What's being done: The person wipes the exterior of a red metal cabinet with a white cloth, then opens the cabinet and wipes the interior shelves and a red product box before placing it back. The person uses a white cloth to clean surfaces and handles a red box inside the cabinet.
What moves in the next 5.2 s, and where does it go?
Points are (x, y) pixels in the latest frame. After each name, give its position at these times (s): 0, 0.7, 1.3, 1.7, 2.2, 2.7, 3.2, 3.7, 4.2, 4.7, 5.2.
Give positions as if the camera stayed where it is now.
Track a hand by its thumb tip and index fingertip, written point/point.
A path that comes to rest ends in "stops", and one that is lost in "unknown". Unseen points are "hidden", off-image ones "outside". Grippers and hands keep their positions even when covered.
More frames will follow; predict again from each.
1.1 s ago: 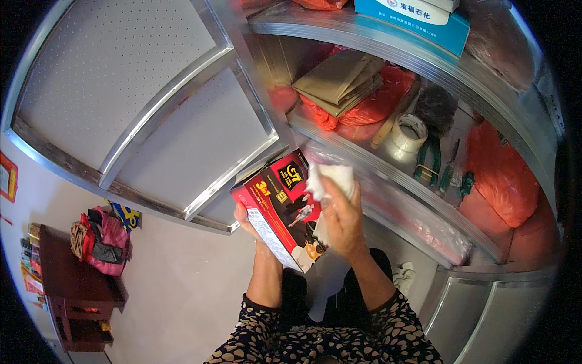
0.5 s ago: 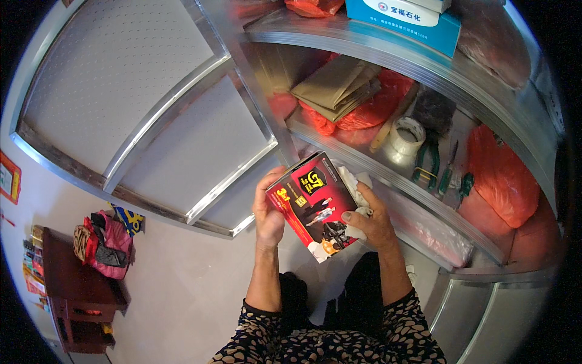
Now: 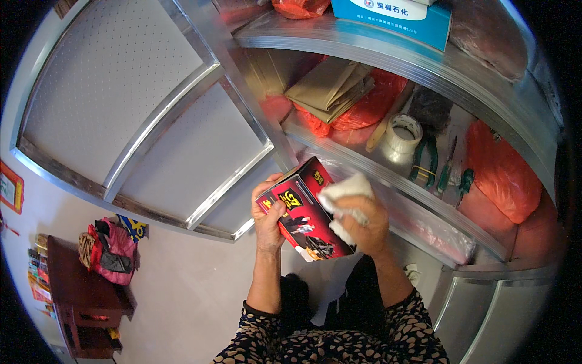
red and black coffee box: (305, 211) (298, 209) (305, 199) (311, 196) (359, 221) (422, 235) hidden hidden hidden hidden hidden
white cloth: (346, 197) (336, 192) (355, 206) (335, 242) (401, 214) (478, 242) hidden hidden hidden hidden hidden
left hand: (283, 203)/(273, 183) (267, 192)/(264, 184) (266, 192)/(257, 183) (291, 196)/(275, 188) (356, 234)/(342, 212) (422, 260)/(430, 227) unknown
right hand: (337, 214)/(339, 198) (320, 231)/(324, 189) (357, 210)/(348, 199) (331, 232)/(333, 217) (374, 249)/(406, 200) (421, 285)/(471, 233) unknown

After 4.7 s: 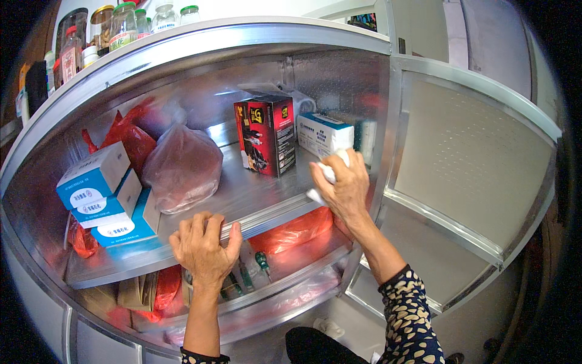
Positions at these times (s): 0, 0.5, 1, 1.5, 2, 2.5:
white cloth: (328, 171) (338, 159) (336, 192) (370, 227) (382, 285) (331, 294)
blue and white tissue box: (325, 134) (326, 135) (336, 143) (355, 173) (310, 251) (321, 283)
left hand: (235, 225)/(223, 220) (234, 225)/(223, 221) (235, 224)/(221, 218) (322, 210)/(313, 191) (308, 266)/(279, 218) (320, 292)/(301, 257)
right hand: (317, 164)/(328, 157) (331, 149)/(357, 136) (339, 163)/(363, 151) (354, 220)/(387, 200) (383, 275)/(407, 256) (329, 315)/(319, 300)

